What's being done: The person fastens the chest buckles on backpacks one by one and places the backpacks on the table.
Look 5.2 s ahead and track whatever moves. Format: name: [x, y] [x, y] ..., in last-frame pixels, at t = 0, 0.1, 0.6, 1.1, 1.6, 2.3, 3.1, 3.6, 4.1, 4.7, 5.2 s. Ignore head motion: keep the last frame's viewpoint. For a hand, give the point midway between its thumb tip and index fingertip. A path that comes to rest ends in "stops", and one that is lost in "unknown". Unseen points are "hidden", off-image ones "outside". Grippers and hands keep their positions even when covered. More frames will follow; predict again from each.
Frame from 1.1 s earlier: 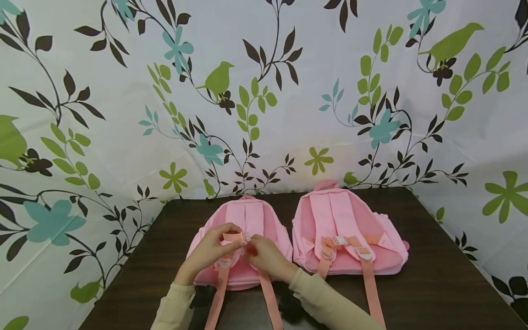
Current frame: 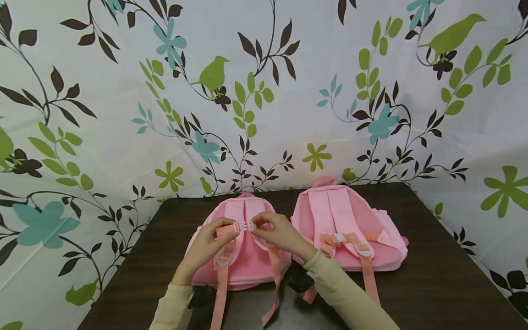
left hand: [234, 233] [235, 233] [238, 234] [240, 236] [242, 238] [242, 238] [243, 237] stops

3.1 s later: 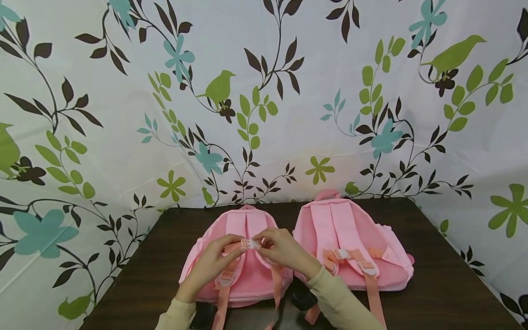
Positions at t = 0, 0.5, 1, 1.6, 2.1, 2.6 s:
left hand: [244, 249] [246, 248] [246, 247] [247, 247] [248, 248] [247, 261]

